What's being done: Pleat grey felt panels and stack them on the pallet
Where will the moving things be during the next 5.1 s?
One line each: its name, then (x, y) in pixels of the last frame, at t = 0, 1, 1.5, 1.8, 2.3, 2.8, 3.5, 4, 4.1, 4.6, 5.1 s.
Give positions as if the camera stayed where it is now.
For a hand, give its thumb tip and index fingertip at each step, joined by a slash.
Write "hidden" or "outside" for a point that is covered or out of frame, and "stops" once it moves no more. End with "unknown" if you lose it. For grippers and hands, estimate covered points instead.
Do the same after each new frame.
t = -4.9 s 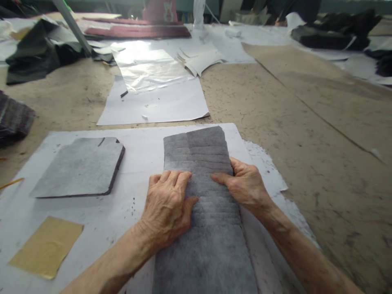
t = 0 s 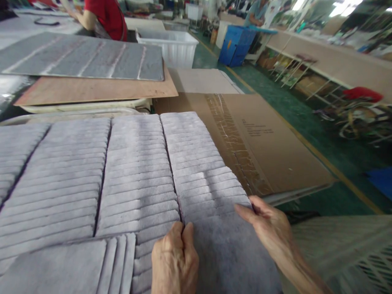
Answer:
fanned stack of grey felt panels: (225, 233) (221, 227) (221, 225) (221, 226) (219, 229) (218, 227) (220, 232) stops
left hand: (186, 225)/(188, 245) (185, 231)/(185, 228) (187, 227)/(189, 236) (187, 226)/(187, 236) (187, 227)/(188, 238) (188, 226)/(189, 237) (166, 243)/(158, 231) (207, 239)/(191, 208) (205, 239)/(190, 208) (188, 228)/(171, 200) (185, 227)/(180, 197)
right hand: (237, 204)/(239, 210) (235, 199)/(240, 208) (235, 199)/(238, 206) (235, 199)/(239, 207) (235, 199)/(240, 209) (236, 201)/(239, 204) (235, 200)/(239, 204) (236, 200)/(245, 193) (227, 208)/(235, 188) (202, 228)/(202, 199) (193, 230)/(189, 203)

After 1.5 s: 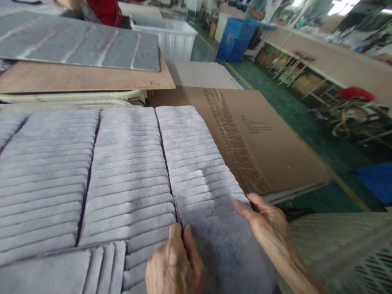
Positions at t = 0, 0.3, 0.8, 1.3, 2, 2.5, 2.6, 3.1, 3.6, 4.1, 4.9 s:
fanned stack of grey felt panels: (220, 229) (220, 230) (219, 232) (217, 230) (219, 235) stops
left hand: (183, 231)/(186, 240) (184, 230)/(184, 241) (184, 231)/(185, 244) (185, 231)/(185, 243) (160, 255)/(150, 241) (206, 245)/(188, 211) (203, 245)/(187, 211) (184, 233)/(166, 204) (182, 232)/(176, 200) (217, 230)/(198, 191) (220, 206)/(205, 179)
right hand: (236, 200)/(239, 207) (236, 200)/(239, 209) (236, 201)/(240, 210) (236, 203)/(239, 205) (236, 202)/(239, 205) (238, 202)/(246, 194) (228, 211)/(236, 189) (200, 232)/(201, 201) (191, 235)/(186, 205) (224, 219)/(213, 197) (217, 211)/(207, 187)

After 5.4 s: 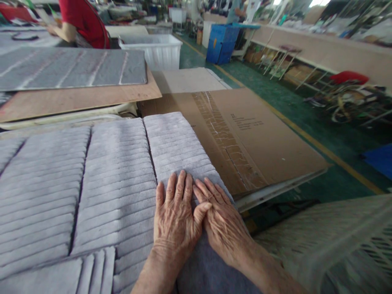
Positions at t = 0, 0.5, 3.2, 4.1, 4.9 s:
left hand: (207, 204)/(192, 178) (205, 201)/(190, 176) (183, 239)/(182, 207) unknown
right hand: (204, 209)/(195, 187) (210, 222)/(203, 196) outside/(229, 289) unknown

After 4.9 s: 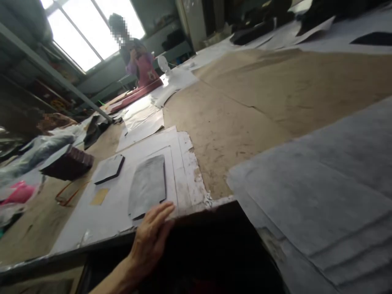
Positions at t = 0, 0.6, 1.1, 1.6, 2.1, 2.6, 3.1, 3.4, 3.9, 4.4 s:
fanned stack of grey felt panels: (148, 186) (148, 186) (148, 186) (149, 186) (139, 182) (143, 184) stops
left hand: (169, 221)/(175, 207) (138, 216)/(146, 206) (137, 182)/(132, 181) (139, 181)/(135, 183) (131, 176)/(132, 173) (138, 171)/(140, 166) (139, 171)/(139, 167) (140, 175)/(134, 162) (140, 204)/(146, 190) (138, 182)/(137, 179)

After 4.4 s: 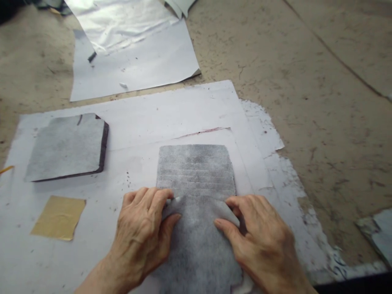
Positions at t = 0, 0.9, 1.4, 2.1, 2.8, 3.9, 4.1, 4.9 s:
left hand: (174, 209)/(171, 201) (160, 207)/(151, 218) (161, 209)/(152, 223) (160, 206)/(154, 205) (160, 204)/(151, 215) (160, 200)/(152, 209) (158, 198)/(153, 208) (160, 199)/(162, 181)
right hand: (222, 211)/(229, 209) (229, 216)/(235, 230) (234, 216)/(239, 235) (233, 210)/(237, 197) (236, 211)/(238, 221) (237, 207)/(239, 218) (237, 204)/(240, 222) (237, 203)/(236, 185)

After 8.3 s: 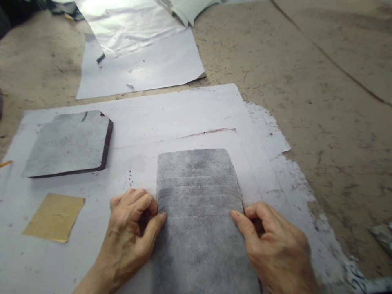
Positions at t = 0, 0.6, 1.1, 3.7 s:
left hand: (161, 211)/(151, 222) (169, 199)/(169, 180) (170, 203)/(153, 205) unknown
right hand: (242, 207)/(247, 224) (228, 188)/(226, 177) (227, 191)/(233, 180) unknown

